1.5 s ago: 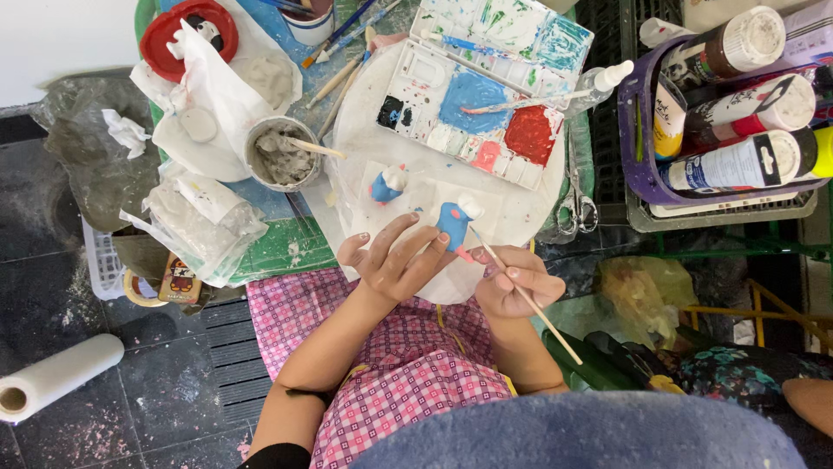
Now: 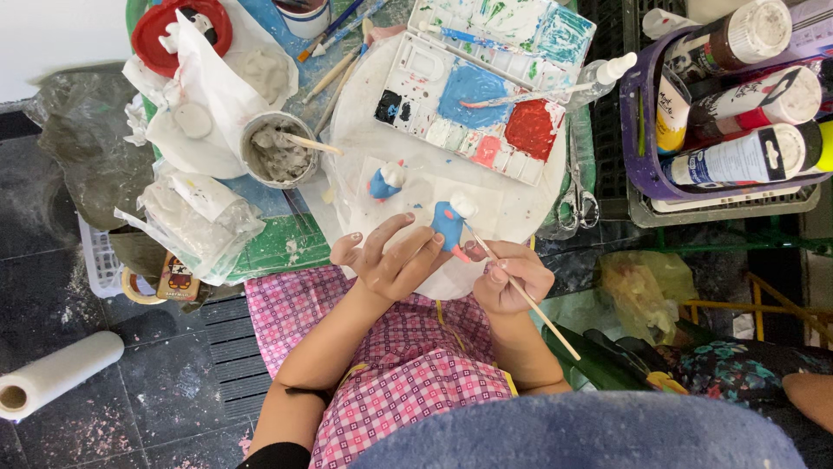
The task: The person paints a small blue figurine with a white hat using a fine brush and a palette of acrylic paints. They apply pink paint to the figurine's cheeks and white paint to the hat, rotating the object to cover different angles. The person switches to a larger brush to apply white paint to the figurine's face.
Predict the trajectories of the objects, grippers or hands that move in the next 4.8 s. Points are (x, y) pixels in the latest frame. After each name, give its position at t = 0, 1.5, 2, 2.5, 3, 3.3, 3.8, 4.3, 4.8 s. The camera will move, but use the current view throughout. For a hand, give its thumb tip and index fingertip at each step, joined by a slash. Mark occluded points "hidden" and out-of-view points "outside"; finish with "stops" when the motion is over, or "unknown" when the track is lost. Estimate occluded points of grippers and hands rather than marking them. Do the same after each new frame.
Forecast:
blue figurine with white hat: (450, 221) (453, 232) (453, 220) (466, 189) (467, 182) (476, 192) (495, 208) (502, 203) (480, 204)
fine wooden-handled paintbrush: (521, 289) (568, 251) (561, 228) (555, 231) (534, 249) (528, 254) (551, 247) (560, 245) (536, 240)
left hand: (458, 234)/(438, 243) (455, 256)/(423, 233) (432, 230)/(440, 227) (440, 194)/(456, 208) (441, 190)/(458, 198) (457, 208)/(469, 190) (478, 231)/(479, 208) (405, 272)/(408, 246) (373, 260)/(365, 246)
right hand: (487, 271)/(509, 258) (560, 232)/(559, 225) (538, 203)/(547, 202) (538, 207)/(546, 202) (507, 214)/(520, 191) (478, 227)/(519, 190) (488, 229)/(527, 191) (495, 220)/(538, 193) (476, 221)/(513, 195)

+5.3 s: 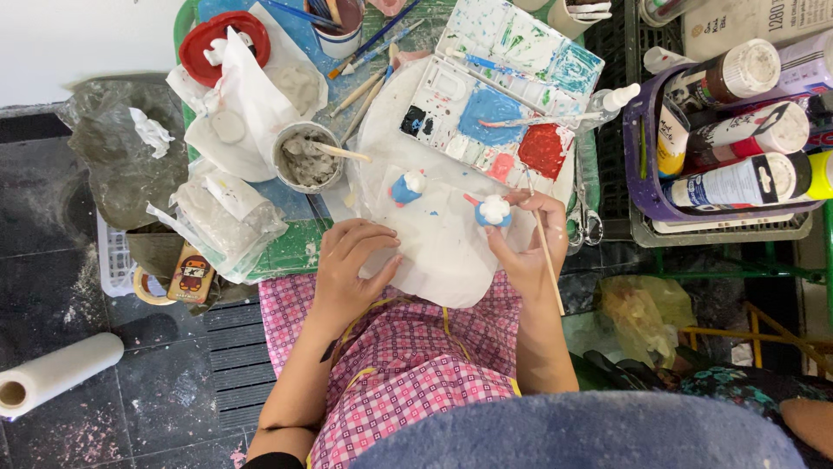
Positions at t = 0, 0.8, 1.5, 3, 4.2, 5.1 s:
blue figurine with white hat: (492, 211) (537, 204) (535, 215) (500, 204) (489, 208) (485, 200)
fine wooden-handled paintbrush: (544, 246) (582, 247) (572, 256) (546, 252) (542, 249) (535, 246)
left hand: (396, 257)/(392, 243) (404, 256)/(405, 238) (403, 255)/(403, 237) (461, 276)/(461, 248) (443, 262)/(440, 252) (443, 258)/(439, 242)
right hand: (489, 229)/(523, 204) (528, 222)/(572, 202) (528, 231)/(566, 219) (492, 221)/(529, 204) (488, 226)/(518, 206) (484, 218)/(515, 201)

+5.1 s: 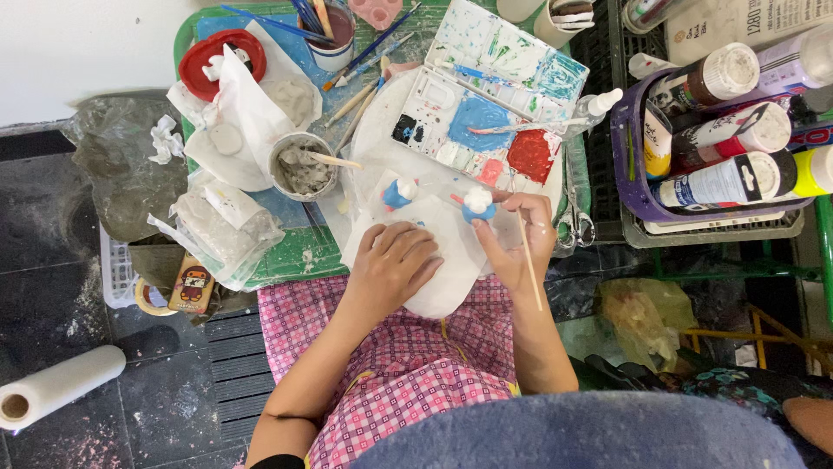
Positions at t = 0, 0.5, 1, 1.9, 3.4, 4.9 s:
blue figurine with white hat: (476, 205) (457, 224) (457, 226) (462, 233) (471, 256) (471, 256)
fine wooden-handled paintbrush: (527, 249) (504, 261) (505, 262) (506, 266) (566, 130) outside
white paper sheet: (422, 242) (417, 240) (417, 242) (419, 243) (431, 265) (431, 265)
left hand: (438, 263)/(433, 247) (440, 274)/(441, 256) (439, 281)/(439, 267) (438, 281)/(437, 268) (325, 247)/(321, 244) (345, 245)/(348, 239)
right hand: (476, 223)/(507, 205) (459, 241)/(488, 224) (459, 242)/(488, 227) (465, 251)/(492, 230) (532, 128)/(541, 123) outside

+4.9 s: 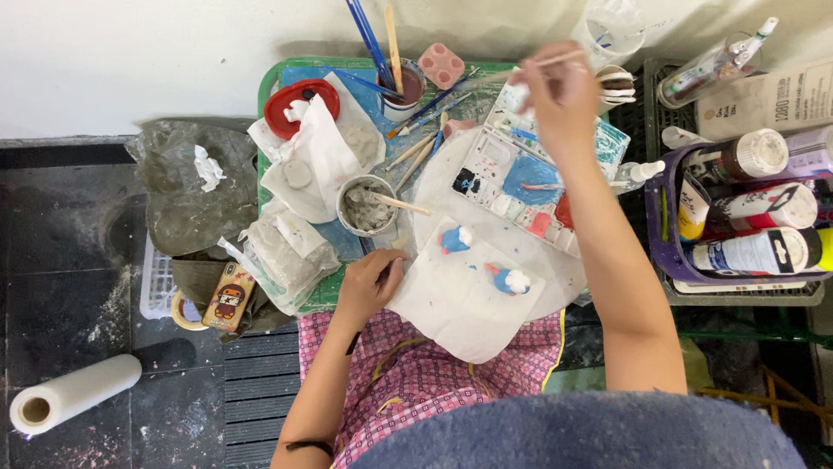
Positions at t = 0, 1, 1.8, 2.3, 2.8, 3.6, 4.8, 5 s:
fine wooden-handled paintbrush: (540, 64) (421, 55) (395, 24) (395, 24) (395, 24) hidden hidden hidden
blue-handled paintbrush: (367, 83) (367, 83) (380, 87) (387, 88) (447, 20) (457, 35) (606, 210) (584, 197)
thin blue-handled paintbrush: (371, 87) (371, 87) (380, 89) (385, 91) (454, 14) (403, 35) stops
right hand: (528, 62)/(536, 60) (415, 52)/(428, 59) (376, 85)/(377, 82) (374, 102)/(377, 92) (443, 24)/(425, 11) (448, 39)/(452, 40) (588, 204)/(584, 205) (566, 193)/(560, 196)

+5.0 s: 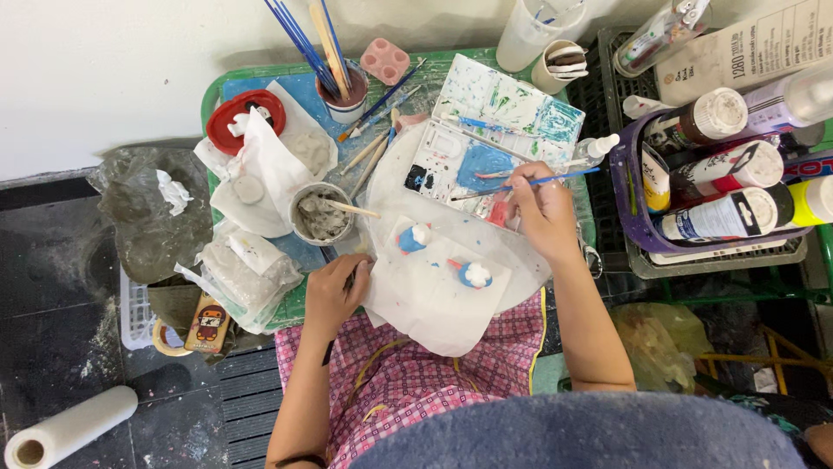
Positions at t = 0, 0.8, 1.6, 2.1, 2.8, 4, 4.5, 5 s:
blue-handled paintbrush: (530, 182) (526, 172) (524, 159) (517, 156) (523, 158) (500, 229) (504, 226) (508, 223)
left hand: (364, 263)/(366, 260) (362, 262)/(364, 259) (361, 258)/(361, 257) (361, 258)/(362, 258) (361, 259)/(362, 257) (419, 257)/(394, 227) (412, 251)/(392, 229) (411, 251)/(393, 229)
right hand: (516, 180)/(511, 184) (513, 169)/(508, 176) (504, 154)/(504, 162) (499, 150)/(500, 159) (510, 157)/(501, 166) (487, 224)/(490, 222) (493, 222)/(496, 221) (495, 218)/(494, 218)

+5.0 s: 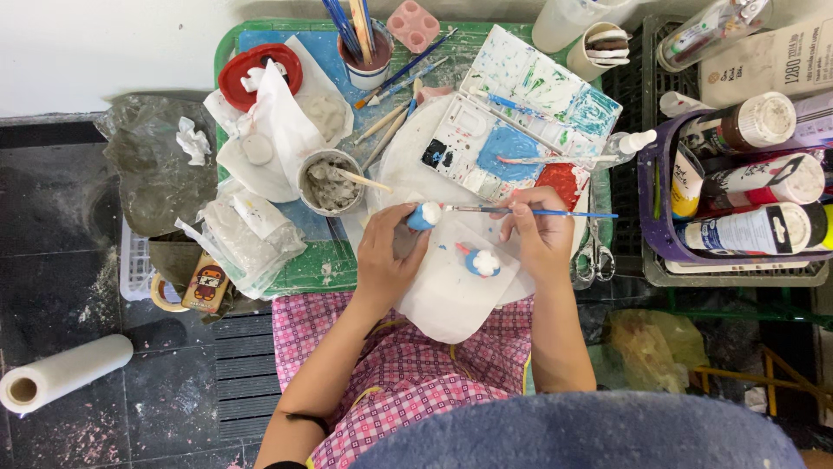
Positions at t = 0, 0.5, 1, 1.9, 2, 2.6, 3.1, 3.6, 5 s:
blue figurine with white hat: (423, 216) (423, 226) (418, 230) (422, 239) (422, 239) (427, 242) (427, 241) (435, 246) (437, 247)
blue-handled paintbrush: (531, 212) (544, 231) (518, 238) (541, 237) (533, 240) (542, 236) (551, 238) (554, 224) (557, 229)
left hand: (426, 230)/(410, 205) (425, 241)/(405, 213) (420, 244)/(404, 216) (421, 250)/(416, 221) (421, 250)/(416, 222) (426, 257)/(422, 229) (427, 255)/(421, 228) (430, 256)/(425, 241) (430, 260)/(423, 237)
right hand: (518, 205)/(516, 205) (516, 227)/(525, 222) (496, 232)/(495, 229) (519, 235)/(511, 233) (513, 237)/(506, 235) (523, 236)/(515, 232) (529, 235)/(520, 233) (534, 225)/(525, 224) (540, 229)/(530, 226)

